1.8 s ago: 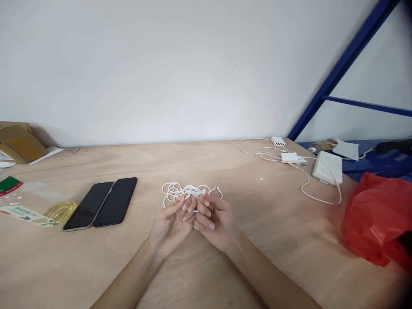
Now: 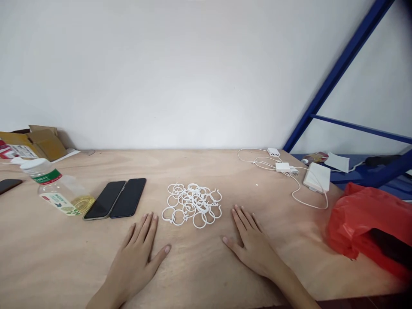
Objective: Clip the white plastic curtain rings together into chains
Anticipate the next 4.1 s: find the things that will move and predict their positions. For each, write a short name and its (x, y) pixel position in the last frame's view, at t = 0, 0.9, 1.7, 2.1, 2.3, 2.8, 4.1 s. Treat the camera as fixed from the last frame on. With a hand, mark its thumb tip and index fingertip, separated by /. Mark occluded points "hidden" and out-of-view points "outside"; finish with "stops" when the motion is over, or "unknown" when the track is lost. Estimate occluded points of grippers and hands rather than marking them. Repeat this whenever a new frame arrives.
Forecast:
pile of white curtain rings: (194, 201) (194, 201) (205, 183) (218, 175) (219, 175) (215, 173) (215, 173)
white plastic curtain ring: hidden hidden (222, 200) (223, 198) (222, 196) (202, 204) (196, 207)
left hand: (164, 249)/(158, 216) (168, 241)/(161, 210) (205, 195)/(186, 175) (217, 186)/(200, 168) (214, 184)/(201, 167) (200, 204)/(199, 206) (198, 210)/(196, 214)

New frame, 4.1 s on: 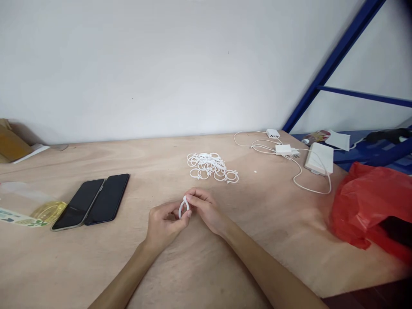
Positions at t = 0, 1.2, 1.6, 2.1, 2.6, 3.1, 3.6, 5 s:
white plastic curtain ring: (184, 208) (178, 205) (175, 199) (169, 196) stops
white plastic curtain ring: hidden hidden (203, 180) (209, 176) (204, 176) (190, 197) (188, 202) (192, 199)
left hand: (188, 210)/(187, 213) (184, 205)/(185, 197) (182, 201)/(180, 191) (180, 201)/(179, 189) (183, 203)/(185, 195) (190, 204)/(190, 190) (189, 206)/(188, 195) (193, 208)/(188, 192)
right hand: (186, 196)/(187, 204) (206, 187)/(204, 178) (206, 187)/(202, 188) (209, 178)/(210, 182) (206, 178)/(205, 182) (190, 204)/(189, 204) (195, 198)/(192, 198) (195, 190)/(192, 199)

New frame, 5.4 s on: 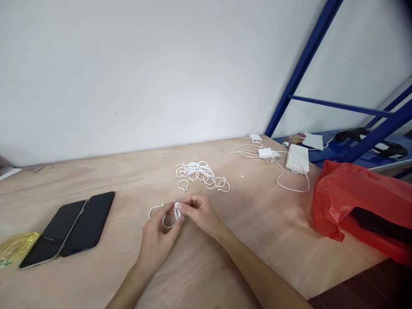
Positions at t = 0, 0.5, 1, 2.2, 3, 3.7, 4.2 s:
white plastic curtain ring: (177, 212) (186, 207) (179, 218) (181, 215) (170, 222) stops
white plastic curtain ring: hidden hidden hidden (215, 185) (213, 191) (216, 185) (206, 188)
left hand: (182, 216)/(178, 205) (190, 211)/(189, 201) (178, 224)/(189, 209) (185, 218)/(189, 210) (212, 200)/(210, 194) (223, 198)/(222, 202) (199, 184)/(201, 183)
right hand: (178, 204)/(178, 208) (187, 198)/(186, 202) (210, 192)/(206, 188) (218, 174)/(217, 183) (216, 177)/(215, 187) (220, 173)/(219, 182) (211, 178)/(209, 183)

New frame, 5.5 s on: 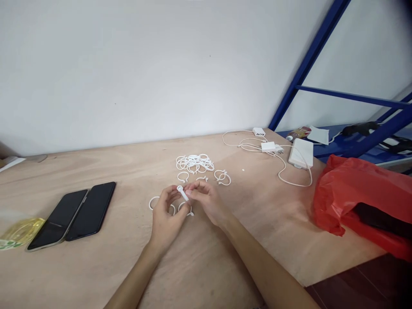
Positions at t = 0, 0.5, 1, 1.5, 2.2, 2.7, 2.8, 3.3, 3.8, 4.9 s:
white plastic curtain ring: (183, 193) (187, 199) (188, 204) (183, 208) hidden hidden hidden hidden hidden hidden
white plastic curtain ring: (202, 181) (202, 181) (202, 181) (200, 183) (183, 193) (185, 197) (186, 198) (182, 203) (183, 200) hidden
white plastic curtain ring: (225, 179) (225, 179) (225, 179) (225, 179) (225, 179) (225, 179) (225, 179) (223, 180) (196, 188) (185, 196)
left hand: (189, 200)/(180, 188) (192, 203)/(188, 188) (194, 207)/(196, 197) (184, 211)/(190, 194) (187, 198)/(187, 189) (189, 203)/(190, 190) (188, 203)/(191, 192) (186, 202)/(189, 194) (189, 204)/(185, 186) (186, 202)/(188, 192)
right hand: (186, 190)/(190, 192) (189, 188)/(186, 189) (187, 194)/(188, 200) (201, 189)/(198, 188) (186, 195)/(182, 195) (186, 190)/(183, 193) (187, 189)/(186, 195) (221, 181)/(218, 176) (196, 187)/(196, 186) (191, 189)/(189, 189)

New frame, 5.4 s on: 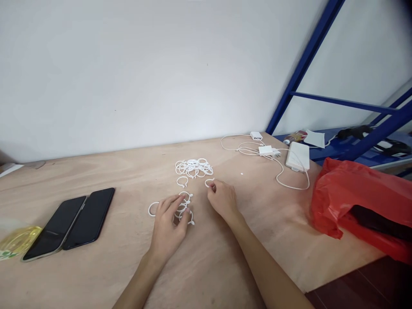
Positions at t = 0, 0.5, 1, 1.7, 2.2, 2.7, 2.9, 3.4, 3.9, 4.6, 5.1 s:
white plastic curtain ring: (210, 184) (185, 194) (183, 206) (187, 221) (184, 237) stops
white plastic curtain ring: (182, 181) (182, 181) (182, 181) (182, 181) (181, 185) (180, 186) (181, 191) (182, 200) (185, 203) (191, 201) (191, 201)
left hand: (186, 208)/(187, 196) (183, 202)/(182, 191) (185, 207)/(185, 204) (184, 205)/(187, 200) (178, 189)/(182, 190) (179, 190)/(180, 191) (180, 195)/(181, 197) (185, 204)/(186, 202) (188, 207)/(189, 199) (183, 207)/(182, 194) (182, 206)/(181, 197)
right hand: (212, 187)/(208, 189) (184, 202)/(186, 202) (187, 193)/(184, 199) (184, 204)/(185, 213) (193, 194)/(189, 196) (192, 192)/(190, 190) (186, 193)/(184, 191) (184, 193)/(181, 198) (186, 193)/(183, 200) (200, 187)/(196, 185) (198, 178)/(197, 180)

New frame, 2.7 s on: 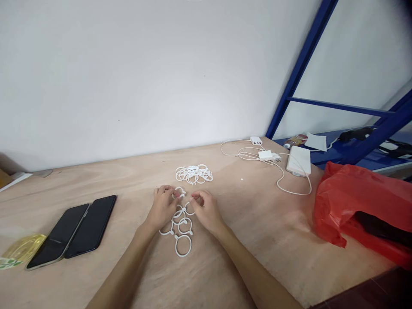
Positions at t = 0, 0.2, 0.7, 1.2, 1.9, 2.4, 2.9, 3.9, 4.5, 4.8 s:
white plastic curtain ring: (180, 193) (180, 198) (182, 207) (184, 210) (191, 207) stops
white plastic curtain ring: hidden hidden hidden hidden hidden (197, 181) (182, 205) (182, 211) (179, 214) (178, 211)
white plastic curtain ring: hidden hidden hidden hidden hidden hidden hidden hidden (208, 184) (198, 185)
left hand: (179, 197)/(180, 198) (180, 202)/(181, 204) (184, 211)/(185, 209) (187, 214)/(188, 206) (182, 214)/(182, 201) (181, 213)/(181, 204) (178, 209)/(175, 195) (183, 213)/(185, 205) (180, 216)/(184, 203) (181, 211)/(182, 203)
right hand: (192, 199)/(190, 196) (185, 200)/(183, 198) (183, 200)/(180, 205) (184, 200)/(182, 206) (199, 193)/(196, 192) (198, 184)/(197, 186) (190, 200)/(187, 204) (183, 204)/(183, 206) (209, 188)/(208, 188) (200, 190)/(198, 190)

